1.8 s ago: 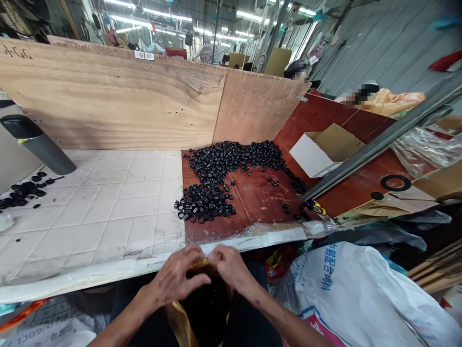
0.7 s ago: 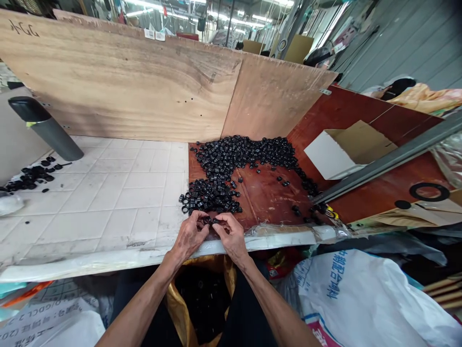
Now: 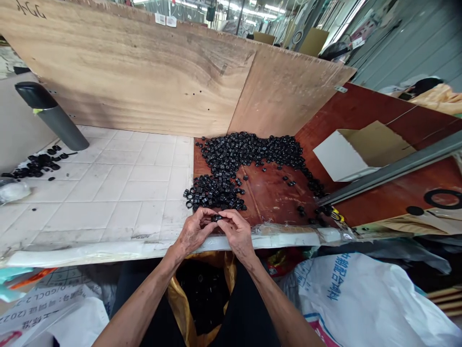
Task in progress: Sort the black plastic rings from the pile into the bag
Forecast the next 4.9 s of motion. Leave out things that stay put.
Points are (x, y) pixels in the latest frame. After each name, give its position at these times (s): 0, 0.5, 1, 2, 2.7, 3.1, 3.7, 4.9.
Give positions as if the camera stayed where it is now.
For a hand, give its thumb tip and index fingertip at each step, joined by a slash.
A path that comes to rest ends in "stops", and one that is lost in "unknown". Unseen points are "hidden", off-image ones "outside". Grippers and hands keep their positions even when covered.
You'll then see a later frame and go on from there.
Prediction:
black plastic ring: (216, 218) (216, 218) (216, 218) (216, 250) hidden hidden hidden hidden
black plastic ring: hidden hidden hidden hidden (235, 209) (230, 221) (218, 222) (217, 223)
left hand: (217, 224)/(215, 217) (215, 224)/(217, 218) (216, 223)/(219, 218) (208, 257)/(216, 249) (212, 223)/(214, 218) (218, 224)/(217, 218) stops
right hand: (220, 220)/(218, 216) (219, 220)/(217, 217) (219, 219)/(218, 214) (216, 251)/(215, 256) (234, 211)/(232, 205) (231, 223)/(228, 215) (222, 223)/(218, 221) (221, 222)/(221, 231)

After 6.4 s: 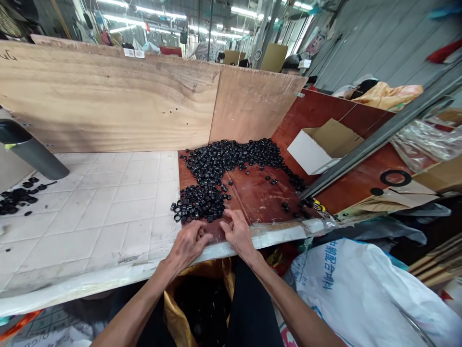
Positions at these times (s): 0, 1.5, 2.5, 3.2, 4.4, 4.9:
black plastic ring: hidden (223, 225) (206, 231) (207, 234) (199, 261) hidden
left hand: (209, 239)/(207, 232) (208, 227)/(210, 224) (206, 235)/(205, 230) (206, 237)/(207, 230) (196, 269)/(199, 258) (179, 226)/(179, 216)
right hand: (222, 225)/(220, 217) (222, 228)/(218, 224) (210, 233)/(207, 230) (213, 230)/(213, 241) (202, 262)/(202, 264) (194, 234)/(193, 230)

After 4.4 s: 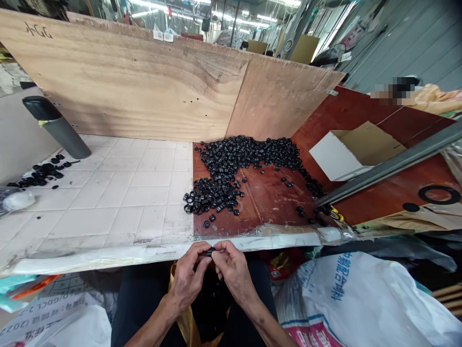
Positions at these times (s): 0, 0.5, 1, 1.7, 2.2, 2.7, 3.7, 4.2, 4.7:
black plastic ring: hidden hidden (211, 221) (207, 221) (203, 224) (200, 224) (204, 223) (204, 227) (204, 246)
left hand: (207, 258)/(210, 248) (191, 215)/(191, 205) (195, 225)/(197, 218) (200, 226)/(202, 220) (203, 229)/(204, 223) (202, 227)/(203, 223) (201, 228)/(204, 223) (203, 232)/(204, 227) (205, 251)/(205, 245)
right hand: (213, 253)/(212, 254) (204, 225)/(204, 221) (211, 222)/(210, 217) (210, 224)/(209, 217) (207, 227)/(205, 224) (205, 226)/(201, 225) (207, 225)/(204, 223) (208, 230)/(206, 231) (211, 248)/(208, 246)

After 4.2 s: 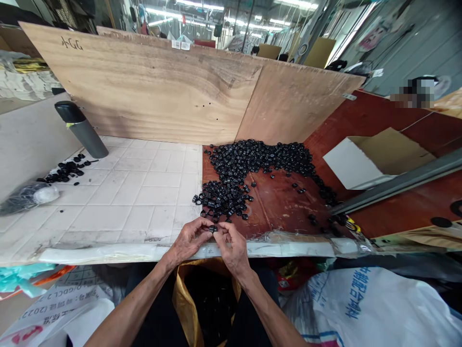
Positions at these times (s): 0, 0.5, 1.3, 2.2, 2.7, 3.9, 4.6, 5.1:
black plastic ring: (213, 228) (213, 247) (215, 264) (217, 279) (219, 287) hidden hidden hidden
black plastic ring: hidden hidden hidden hidden hidden (229, 223) (217, 225) (217, 228)
left hand: (212, 233)/(214, 229) (214, 252)/(214, 247) (214, 270)/(218, 262) (209, 297)/(222, 288) (217, 291)/(222, 284) (211, 228)/(216, 221) (216, 231)/(216, 223) (217, 232)/(220, 225)
right hand: (218, 232)/(215, 233) (220, 250)/(217, 248) (220, 262)/(220, 271) (217, 280)/(221, 292) (223, 281)/(222, 289) (228, 226)/(227, 222) (221, 229)/(218, 224) (221, 226)/(216, 225)

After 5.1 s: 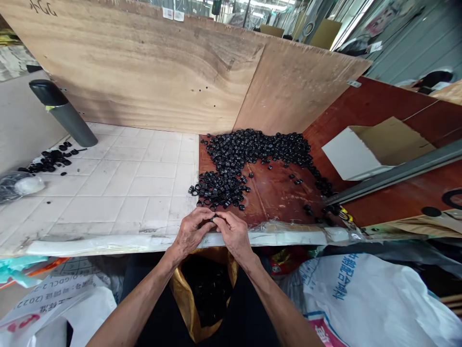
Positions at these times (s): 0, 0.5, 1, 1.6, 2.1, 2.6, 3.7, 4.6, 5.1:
black plastic ring: (213, 220) (212, 218) (212, 219) (213, 218) (211, 238) (213, 249) hidden hidden hidden
left hand: (213, 223)/(216, 216) (213, 222)/(215, 215) (212, 222)/(213, 215) (213, 223)/(214, 215) (212, 244)/(213, 237) (211, 256)/(214, 249) (214, 250)/(211, 248) (217, 222)/(216, 212) (219, 223)/(220, 217)
right hand: (217, 218)/(212, 216) (217, 217)/(212, 219) (216, 217)/(212, 220) (217, 220)/(216, 222) (216, 236)/(213, 239) (216, 251)/(217, 254) (238, 236)/(236, 234) (222, 219)/(218, 213) (222, 219)/(218, 217)

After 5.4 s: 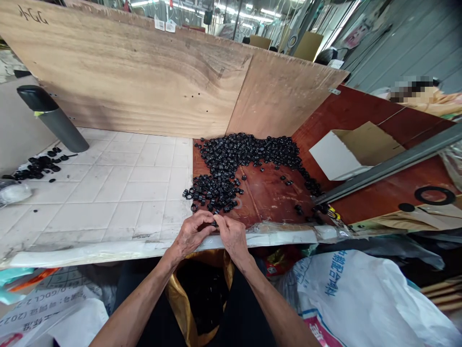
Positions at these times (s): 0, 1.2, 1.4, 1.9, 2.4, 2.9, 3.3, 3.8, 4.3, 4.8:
black plastic ring: (215, 223) (213, 233) (215, 251) hidden hidden hidden hidden hidden hidden hidden
black plastic ring: hidden hidden hidden (230, 207) (227, 219) (212, 220) (212, 219) (212, 221) stops
left hand: (215, 227)/(216, 223) (211, 238)/(216, 232) (210, 252)/(217, 249) (211, 212)/(214, 212) (207, 221)/(210, 213) (210, 225)/(211, 215) (213, 226)/(213, 218) (213, 226)/(216, 219) (213, 225)/(216, 218) (213, 228)/(215, 222)
right hand: (216, 216)/(217, 230) (217, 232)/(216, 235) (217, 241)/(219, 250) (232, 211)/(228, 206) (226, 221)/(224, 214) (218, 223)/(213, 217) (218, 222)/(213, 218) (216, 220)/(213, 223) (217, 223)/(215, 226) (217, 227)/(215, 225)

